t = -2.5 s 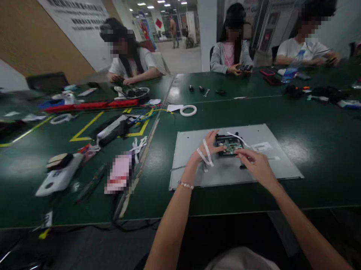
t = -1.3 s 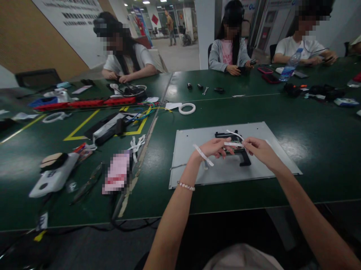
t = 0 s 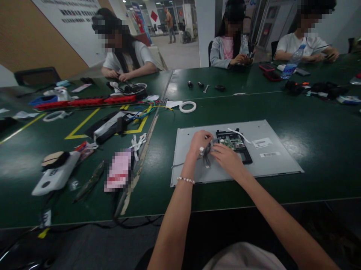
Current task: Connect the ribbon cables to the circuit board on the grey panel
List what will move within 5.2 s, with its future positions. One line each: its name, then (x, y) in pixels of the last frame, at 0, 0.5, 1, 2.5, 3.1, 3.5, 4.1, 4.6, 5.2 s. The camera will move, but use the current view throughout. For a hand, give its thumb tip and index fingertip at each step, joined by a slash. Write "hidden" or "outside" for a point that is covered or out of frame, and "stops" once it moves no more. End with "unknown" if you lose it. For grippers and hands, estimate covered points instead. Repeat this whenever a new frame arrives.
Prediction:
white tape strip: (201, 151) (202, 152) (201, 152) (245, 153) (248, 151) (251, 150) (246, 152) stops
left hand: (210, 138)/(214, 139) (209, 139)/(211, 131) (210, 140)/(211, 139) (242, 147)/(244, 148) (243, 156)/(243, 157) (237, 155)/(239, 157) (237, 157)/(244, 157) (237, 160)/(240, 161) (253, 168)/(248, 155)
right hand: (215, 156)/(210, 155) (216, 157)/(211, 153) (214, 165)/(211, 157) (254, 149)/(253, 145) (251, 151)/(252, 151) (262, 150)/(262, 146) (256, 154)/(250, 151) (256, 163)/(248, 152) (256, 163)/(249, 152)

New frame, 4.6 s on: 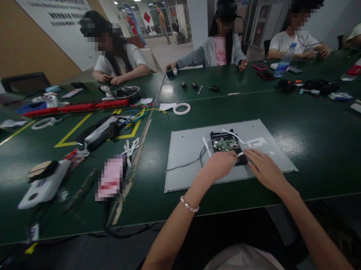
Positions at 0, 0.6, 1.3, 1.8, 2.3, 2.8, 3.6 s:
left hand: (232, 162)/(235, 163) (248, 170)/(242, 157) (244, 174)/(239, 158) (249, 170)/(242, 156) (247, 170)/(241, 158) (244, 170)/(241, 157) (244, 172)/(240, 157)
right hand: (251, 164)/(243, 153) (251, 165)/(244, 153) (252, 175)/(247, 153) stops

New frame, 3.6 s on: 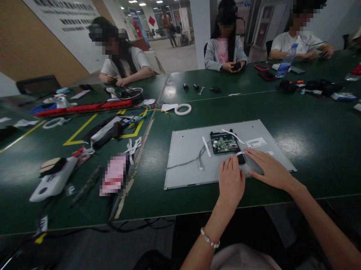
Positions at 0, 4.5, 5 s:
green circuit board on black bracket: (225, 143) (298, 110) (303, 104)
right hand: (250, 172)/(245, 153) (306, 117)/(306, 113) (304, 114)/(308, 107)

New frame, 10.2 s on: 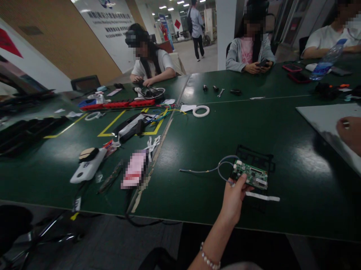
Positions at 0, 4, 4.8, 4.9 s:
green circuit board on black bracket: (252, 173) (256, 176) stops

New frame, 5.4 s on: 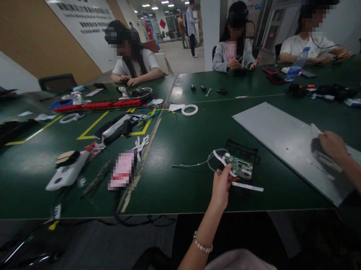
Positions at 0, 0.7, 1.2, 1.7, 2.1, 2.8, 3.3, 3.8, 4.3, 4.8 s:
grey metal panel: (296, 146) (242, 145) (232, 145) (236, 148) stops
green circuit board on black bracket: (240, 165) (226, 156) (224, 154) (224, 153) (228, 149) (234, 148) (235, 147) (233, 146) (232, 144) (232, 142)
white tape strip: (223, 162) (210, 156) (210, 157) (212, 158) (218, 155) (217, 162) (211, 177) (213, 147) (223, 137) (229, 146)
white tape strip: (248, 187) (235, 178) (236, 173) (237, 169) (241, 166) (247, 165) (248, 162) (246, 159) (246, 155) (246, 153)
white tape strip: hidden (249, 121) (239, 122) (240, 116) (234, 122) (238, 119) (240, 119) (236, 117) (236, 113) (250, 119)
left hand: (232, 164)/(230, 164) (218, 158)/(217, 159) (218, 158)/(218, 158) (219, 158)/(218, 157) (226, 155)/(225, 155) (226, 161)/(214, 151) (214, 178)/(215, 174) (216, 152)/(217, 155) (219, 143)/(222, 145) (232, 150)/(233, 143)
right hand: (320, 134)/(316, 139) (254, 126)/(250, 125) (244, 125)/(241, 127) (244, 124)/(241, 125) (237, 128)/(237, 132) (240, 128)/(241, 133) (242, 127)/(242, 132) (237, 126)/(238, 129) (237, 122)/(237, 126) (251, 127)/(248, 129)

